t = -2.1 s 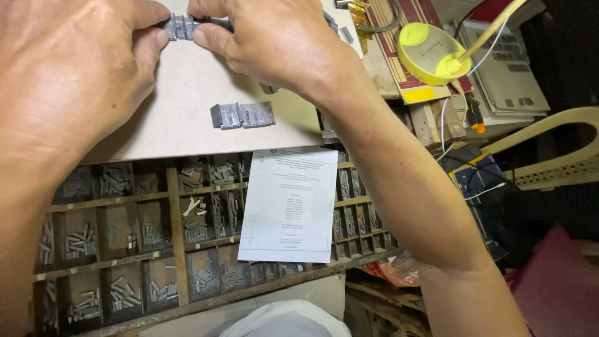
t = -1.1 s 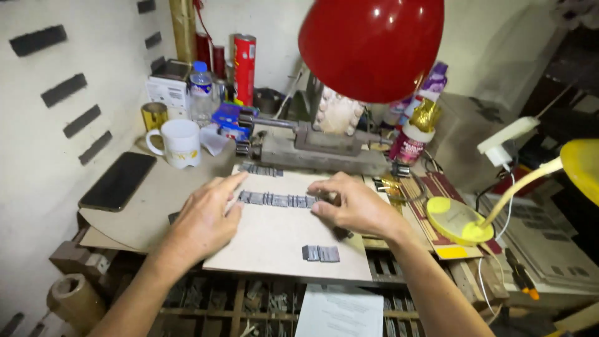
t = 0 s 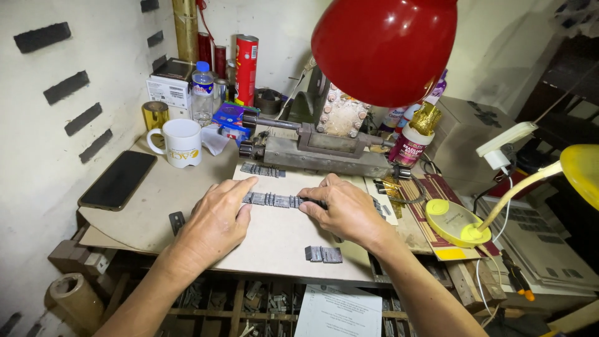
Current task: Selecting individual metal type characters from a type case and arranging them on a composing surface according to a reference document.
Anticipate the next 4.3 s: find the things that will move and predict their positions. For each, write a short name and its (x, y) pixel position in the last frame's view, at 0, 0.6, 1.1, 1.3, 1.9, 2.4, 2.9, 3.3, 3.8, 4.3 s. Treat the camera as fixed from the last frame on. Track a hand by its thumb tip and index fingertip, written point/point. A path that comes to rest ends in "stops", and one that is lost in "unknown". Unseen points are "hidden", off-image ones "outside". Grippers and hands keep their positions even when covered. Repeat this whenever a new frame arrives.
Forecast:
long row of metal type: (271, 199) (267, 200) (268, 199) (268, 199) (273, 204) (285, 212) (289, 215) stops
short row of metal type: (314, 202) (322, 199) (308, 191) (309, 194) (309, 194) (309, 194) (309, 194) (298, 193) (280, 197) (282, 199)
left hand: (247, 206)/(259, 180) (244, 204)/(256, 179) (246, 203)/(255, 175) (243, 202)/(254, 175) (247, 202)/(260, 184) (263, 209)/(272, 200) (267, 197)/(280, 200) (264, 192)/(276, 198) (240, 199)/(260, 200) (241, 200)/(262, 200)
right hand: (308, 205)/(300, 194) (318, 200)/(312, 191) (307, 191)/(300, 180) (335, 193)/(322, 178) (299, 211)/(288, 194) (312, 218)/(302, 195) (341, 206)/(333, 187) (318, 202)/(304, 188) (306, 192)/(289, 184) (307, 193)/(291, 184)

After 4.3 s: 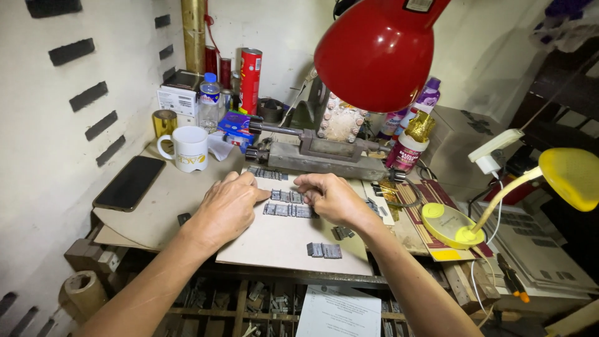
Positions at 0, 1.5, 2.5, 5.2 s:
left hand: (246, 200)/(266, 201) (341, 204)/(347, 203) (278, 266)/(287, 244) (408, 320)/(409, 293)
right hand: (308, 195)/(294, 187) (393, 202)/(387, 181) (365, 266)/(365, 252) (433, 154)/(439, 146)

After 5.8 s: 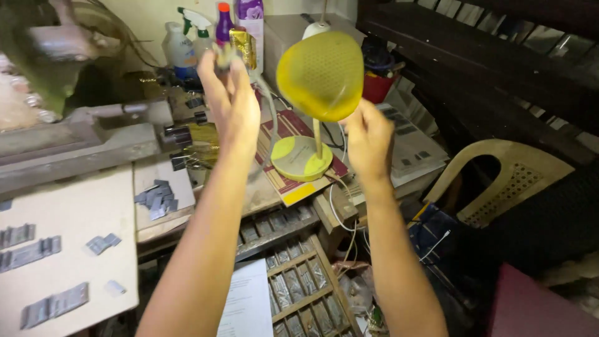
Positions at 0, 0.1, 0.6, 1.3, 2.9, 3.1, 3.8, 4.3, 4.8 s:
black power plug with braided cord: (225, 56) (227, 34) (350, 48) (338, 48) hidden hidden hidden hidden hidden
white power strip: (317, 30) (317, 30) (317, 30) (330, 35) hidden hidden hidden hidden hidden
left hand: (238, 62)/(215, 49) (240, 41)/(221, 29) (294, 23)/(294, 17) (311, 19)/(311, 6) outside outside outside outside outside
right hand: (352, 111)/(343, 125) (354, 83)/(345, 80) (347, 58)/(349, 48) (339, 50)/(343, 47) (327, 299)/(337, 284) (326, 301)/(337, 285) (329, 301)/(340, 285) stops

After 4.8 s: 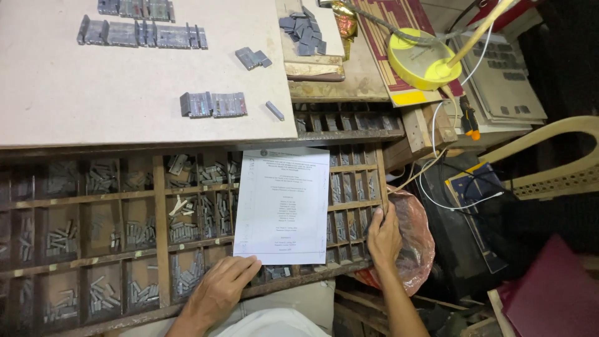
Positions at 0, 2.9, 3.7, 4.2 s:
left hand: (244, 275)/(257, 263) (194, 286)/(199, 270) stops

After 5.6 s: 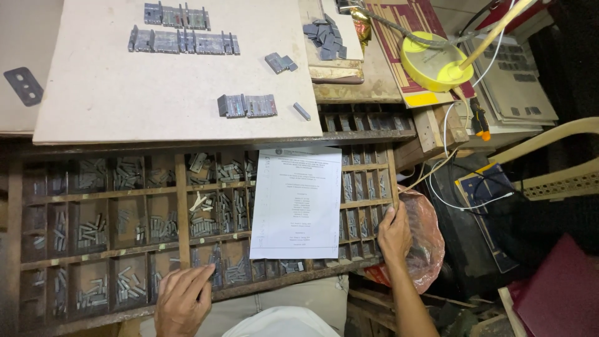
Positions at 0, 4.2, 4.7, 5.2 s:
right hand: (393, 208)/(395, 203) (223, 18)/(226, 17) (222, 6)/(223, 20) (363, 39)/(354, 31)

